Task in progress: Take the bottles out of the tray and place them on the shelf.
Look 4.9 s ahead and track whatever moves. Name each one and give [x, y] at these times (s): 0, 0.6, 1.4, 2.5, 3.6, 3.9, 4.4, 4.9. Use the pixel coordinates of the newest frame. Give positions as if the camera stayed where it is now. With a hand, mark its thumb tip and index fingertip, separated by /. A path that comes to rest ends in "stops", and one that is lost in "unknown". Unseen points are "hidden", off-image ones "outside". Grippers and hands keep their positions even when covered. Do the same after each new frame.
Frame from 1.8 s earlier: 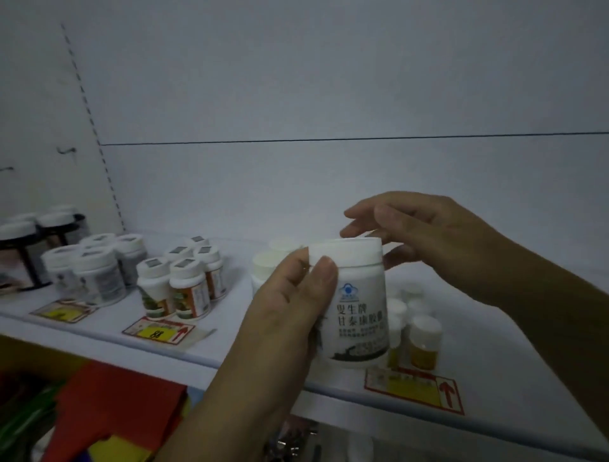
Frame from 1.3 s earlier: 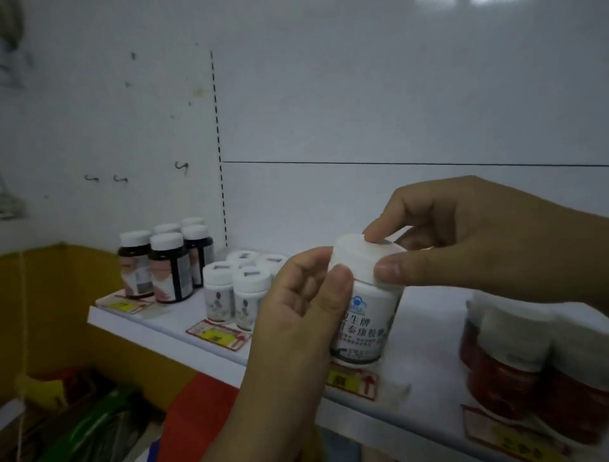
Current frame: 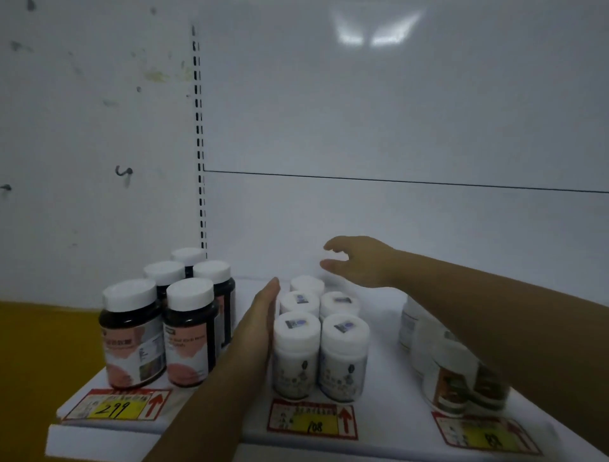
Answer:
white bottle with red label: hidden hidden outside outside hidden outside outside [544, 286]
white bottle with red label: hidden hidden outside outside hidden outside outside [589, 285]
left hand: [285, 279]/[314, 292] [560, 237]/[498, 200] outside outside unknown
right hand: [318, 261]/[322, 247] outside/[594, 237] outside outside unknown

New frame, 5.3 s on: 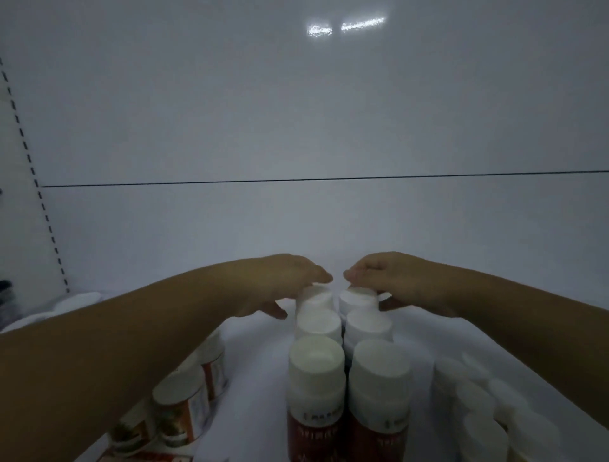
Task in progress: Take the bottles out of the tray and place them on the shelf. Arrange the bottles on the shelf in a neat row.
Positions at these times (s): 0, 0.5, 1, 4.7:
left hand: [330, 276]/[327, 280] [96, 223]/[108, 203] outside outside
right hand: [340, 276]/[342, 282] [123, 252]/[152, 213] outside outside/[35, 266]

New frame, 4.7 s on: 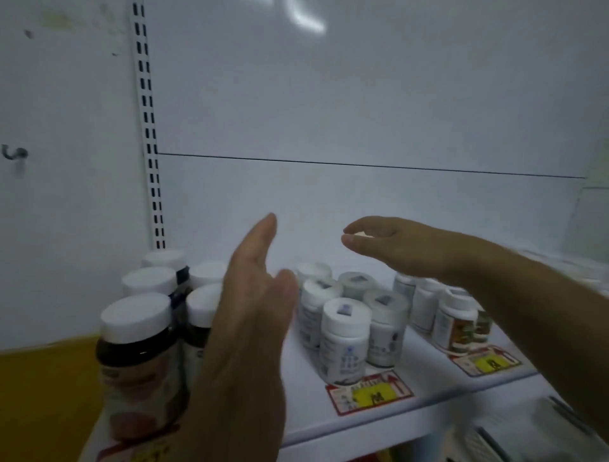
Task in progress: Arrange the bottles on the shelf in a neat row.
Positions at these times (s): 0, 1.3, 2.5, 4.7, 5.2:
left hand: [314, 259]/[295, 222] [360, 312]/[309, 264] [515, 317]/[447, 220] [458, 252]/[422, 245] [565, 246]/[519, 225]
right hand: [337, 231]/[335, 230] [418, 262]/[373, 251] [475, 202]/[452, 205] [422, 233]/[409, 229] [605, 209]/[574, 208]

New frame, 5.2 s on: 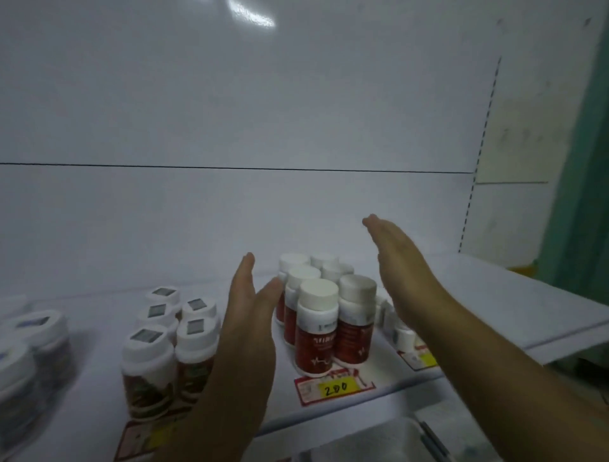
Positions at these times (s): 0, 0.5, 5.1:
left hand: [279, 267]/[250, 238] [294, 278]/[333, 290] [419, 333]/[380, 281]
right hand: [368, 214]/[362, 212] [372, 273]/[345, 268] [421, 287]/[397, 289]

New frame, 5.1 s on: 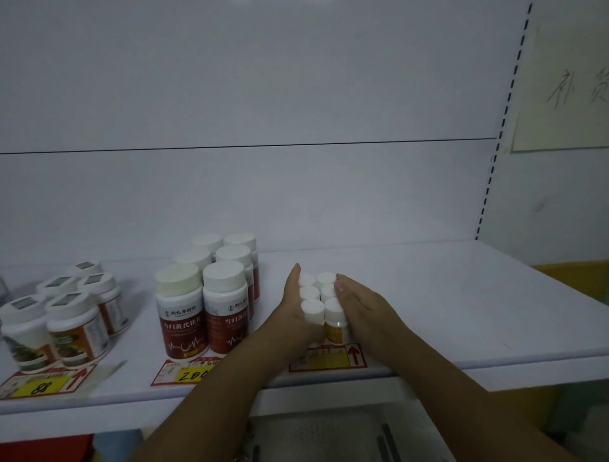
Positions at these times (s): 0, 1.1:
left hand: [326, 330]/[301, 268] [313, 269]/[306, 257]

